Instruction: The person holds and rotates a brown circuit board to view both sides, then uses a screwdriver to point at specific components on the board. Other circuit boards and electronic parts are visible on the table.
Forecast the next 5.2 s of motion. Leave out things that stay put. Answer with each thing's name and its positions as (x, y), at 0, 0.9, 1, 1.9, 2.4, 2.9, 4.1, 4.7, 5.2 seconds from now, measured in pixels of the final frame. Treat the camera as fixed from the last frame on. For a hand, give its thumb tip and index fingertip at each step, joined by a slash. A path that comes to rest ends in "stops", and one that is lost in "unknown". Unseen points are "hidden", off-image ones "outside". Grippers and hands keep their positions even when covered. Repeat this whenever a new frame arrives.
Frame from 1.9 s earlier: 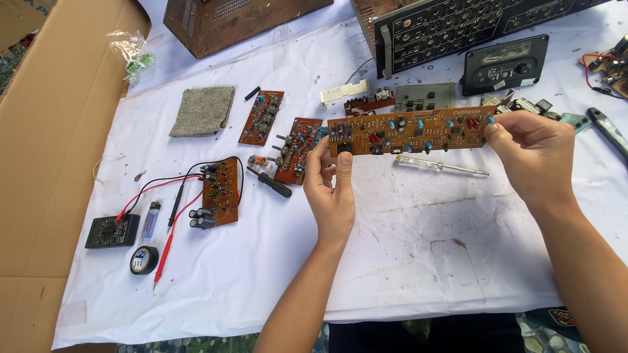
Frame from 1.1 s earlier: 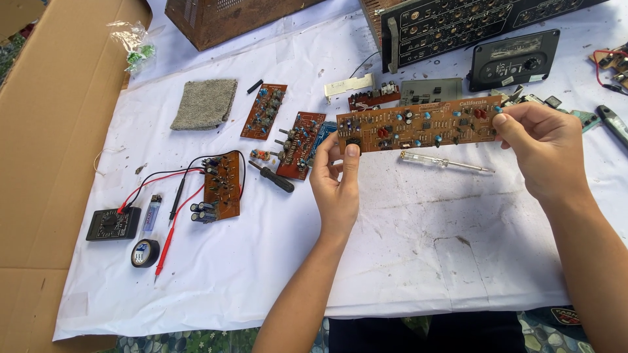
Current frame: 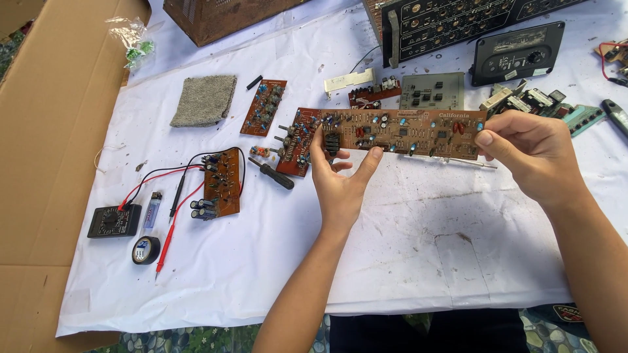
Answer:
long brown circuit board: (403, 133) (403, 134) (403, 134) (404, 134) (403, 133) (394, 131) (390, 133) (392, 133) (396, 133)
left hand: (375, 150)/(324, 125) (375, 152)/(330, 129) (375, 152)/(327, 130) (372, 151)/(319, 124) (376, 152)/(312, 119) stops

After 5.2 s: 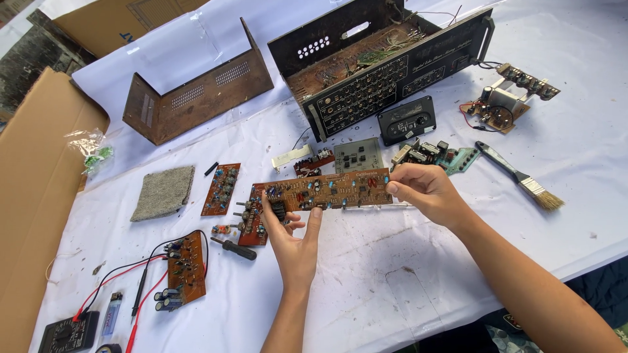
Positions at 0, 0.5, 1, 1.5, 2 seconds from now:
left hand: (314, 208)/(262, 193) (325, 214)/(262, 193) (300, 209)/(259, 191) stops

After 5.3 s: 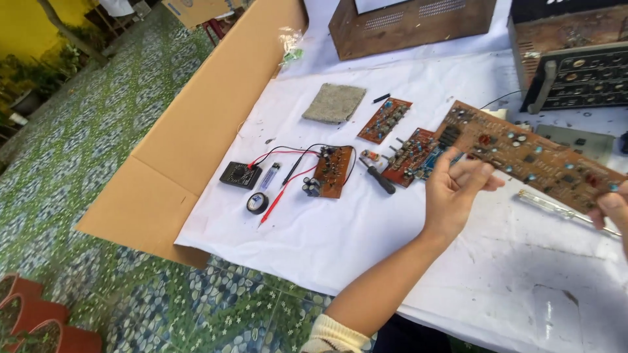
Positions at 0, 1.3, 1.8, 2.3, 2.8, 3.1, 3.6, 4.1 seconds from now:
long brown circuit board: (528, 160) (526, 168) (520, 162) (529, 171) (525, 178) (529, 175) (528, 171) (525, 165)
left hand: (485, 168)/(462, 143) (505, 179)/(495, 194) (506, 178)/(505, 187) (513, 186)/(510, 190) (515, 191)/(515, 196) (516, 191)/(518, 197) (513, 182)/(503, 201) (504, 177)/(505, 190)
right hand: (594, 197)/(599, 221) (591, 222)/outside (514, 205)/(554, 156) (516, 218)/(544, 165) (519, 225)/(542, 169) (522, 226)/(546, 168) (530, 221)/(577, 154) outside

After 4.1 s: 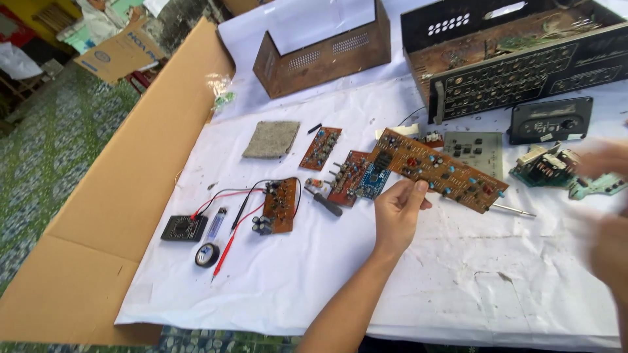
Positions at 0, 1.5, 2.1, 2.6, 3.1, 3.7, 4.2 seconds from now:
left hand: (424, 184)/(428, 195) (426, 189)/(425, 187) (428, 193)/(429, 195) (428, 196)/(433, 199) (428, 193)/(433, 195) stops
right hand: (514, 195)/(547, 134) (441, 205)/(458, 161) stops

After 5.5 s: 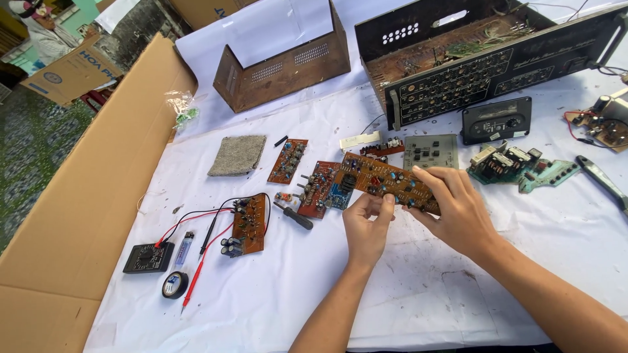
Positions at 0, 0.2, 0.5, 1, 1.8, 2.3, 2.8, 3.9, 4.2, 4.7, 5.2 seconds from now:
long brown circuit board: (394, 183) (395, 181) (384, 175) (394, 185) (400, 187) (401, 188) (404, 189) (401, 184) (402, 178) (398, 172) (430, 209)
left hand: (392, 192)/(393, 206) (390, 190)/(393, 203) (377, 187)/(381, 196) (382, 193)/(383, 188) (389, 199)/(385, 191) (391, 200)/(385, 193) (388, 205)/(390, 195) (381, 198)/(384, 180) (380, 213)/(389, 197) (385, 213)/(389, 212) (388, 203)/(389, 191)
right hand: (413, 204)/(412, 169) (411, 204)/(414, 164) (404, 215)/(415, 164) (418, 203)/(411, 195) (420, 201)/(416, 198) (421, 202)/(427, 204) (422, 201)/(427, 202) (421, 199)/(426, 200) (421, 198)/(419, 195) (421, 201)/(419, 198) (434, 191)/(426, 187)

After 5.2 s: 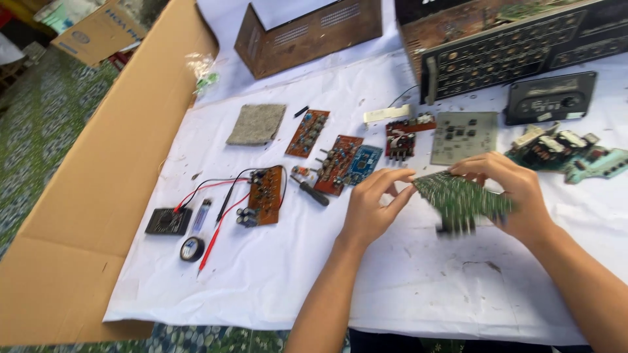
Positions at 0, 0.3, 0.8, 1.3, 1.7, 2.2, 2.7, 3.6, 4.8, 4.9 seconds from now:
long brown circuit board: (459, 198) (445, 186) (442, 191) (436, 146) (441, 137) (472, 112) (447, 125) (397, 176) (404, 162) (409, 155)
left hand: (413, 188)/(414, 175) (415, 186)/(417, 184) (419, 185)/(422, 181) (419, 187)/(418, 189) (417, 185)/(420, 184) (368, 169)/(377, 187) (308, 184)/(368, 146) (329, 186)/(392, 142) (342, 188)/(399, 146) (345, 188)/(400, 148)
right hand: (466, 178)/(457, 174) (458, 182)/(455, 178) (463, 178)/(457, 173) (455, 180)/(454, 183) (470, 168)/(460, 169) (495, 146)/(486, 152) (481, 158)/(470, 161) (428, 195)/(431, 170) (424, 202)/(436, 159) (425, 203)/(440, 158)

